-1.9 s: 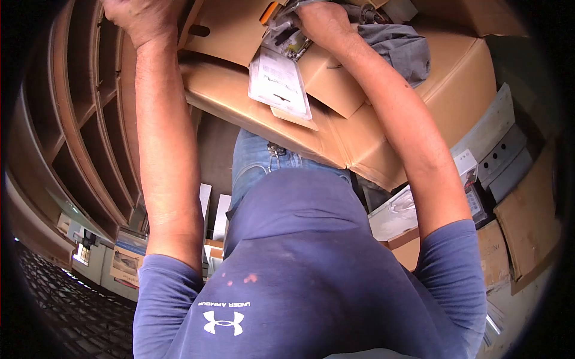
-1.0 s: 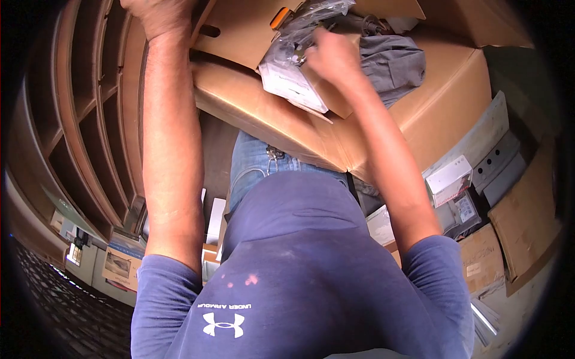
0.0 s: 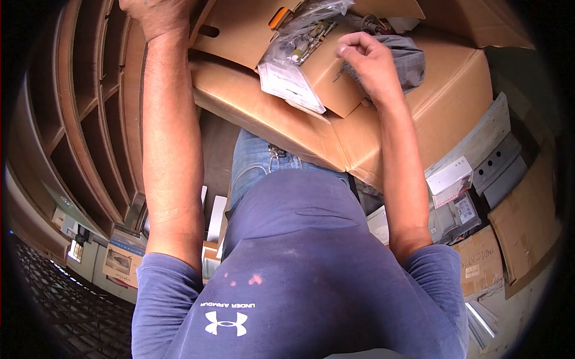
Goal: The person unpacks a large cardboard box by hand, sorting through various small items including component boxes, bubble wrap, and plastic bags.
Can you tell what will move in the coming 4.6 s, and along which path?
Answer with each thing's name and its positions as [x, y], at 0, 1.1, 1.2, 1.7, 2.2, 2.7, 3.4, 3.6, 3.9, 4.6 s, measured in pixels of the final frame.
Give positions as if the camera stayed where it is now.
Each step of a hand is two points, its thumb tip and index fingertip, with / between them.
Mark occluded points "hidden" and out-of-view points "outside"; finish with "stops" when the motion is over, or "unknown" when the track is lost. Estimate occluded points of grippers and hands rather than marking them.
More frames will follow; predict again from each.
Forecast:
blister pack with white backing: [291, 87] [317, 41] [318, 32] [318, 32] [318, 32] [318, 32] [318, 32] [318, 32] [314, 38] [300, 98]
small cardboard box with orange tab: [311, 58] [304, 59] [305, 57] [306, 57] [301, 58] [303, 63] [306, 61] [307, 61] [304, 35] [304, 35]
right hand: [333, 51]/[334, 46] [347, 52]/[367, 26] [345, 58]/[380, 29] [319, 49]/[331, 47] [287, 72]/[304, 71] [285, 101]/[295, 107] [273, 64]/[291, 62] [272, 67]/[284, 60] [333, 30]/[354, 16] [334, 123]/[313, 102]

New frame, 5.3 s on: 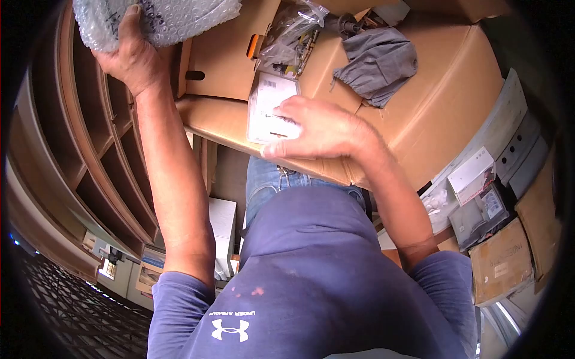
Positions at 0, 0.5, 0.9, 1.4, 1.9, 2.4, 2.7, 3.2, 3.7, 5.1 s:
bubble-wrapped package: [160, 18] [155, 8] [154, 11] [152, 15] [153, 17] [153, 16] [153, 15] [155, 8] stops
clear plastic bag: [292, 36] [282, 47] [280, 73] [253, 65] stops
black tool handle: [341, 24] [341, 24] [341, 24] [322, 27] [306, 35] [286, 45] [287, 38] hidden hidden [278, 50]
left hand: [111, 30]/[102, 21] [139, 6]/[103, 4] [143, 5]/[102, 8] [138, 9]/[101, 9] [138, 7]/[101, 4] [141, 7]/[104, 8] [138, 7]/[105, 6] [140, 1]/outside [131, 8]/[106, 10] [141, 6]/[102, 8]
right hand: [275, 141]/[283, 108] [289, 44]/[285, 36] [294, 88]/[293, 82] [280, 59]/[280, 45] [299, 68]/[301, 58] [266, 76]/[276, 80] [276, 43]/[302, 30] [261, 58]/[272, 41] [266, 47]/[279, 35] [284, 65]/[295, 50]

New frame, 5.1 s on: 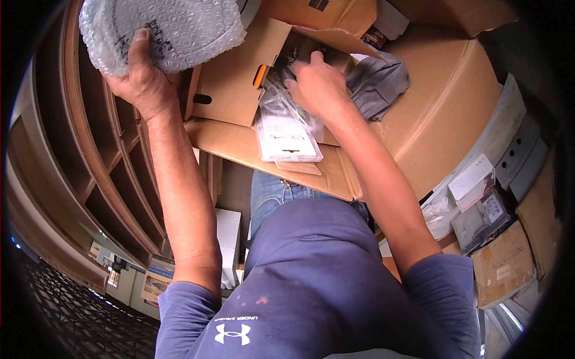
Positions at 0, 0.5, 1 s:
black tool handle: [286, 76] [281, 98] [285, 102]
right hand: [290, 85]/[300, 69] [304, 121]/[303, 111] [310, 116]/[306, 110]

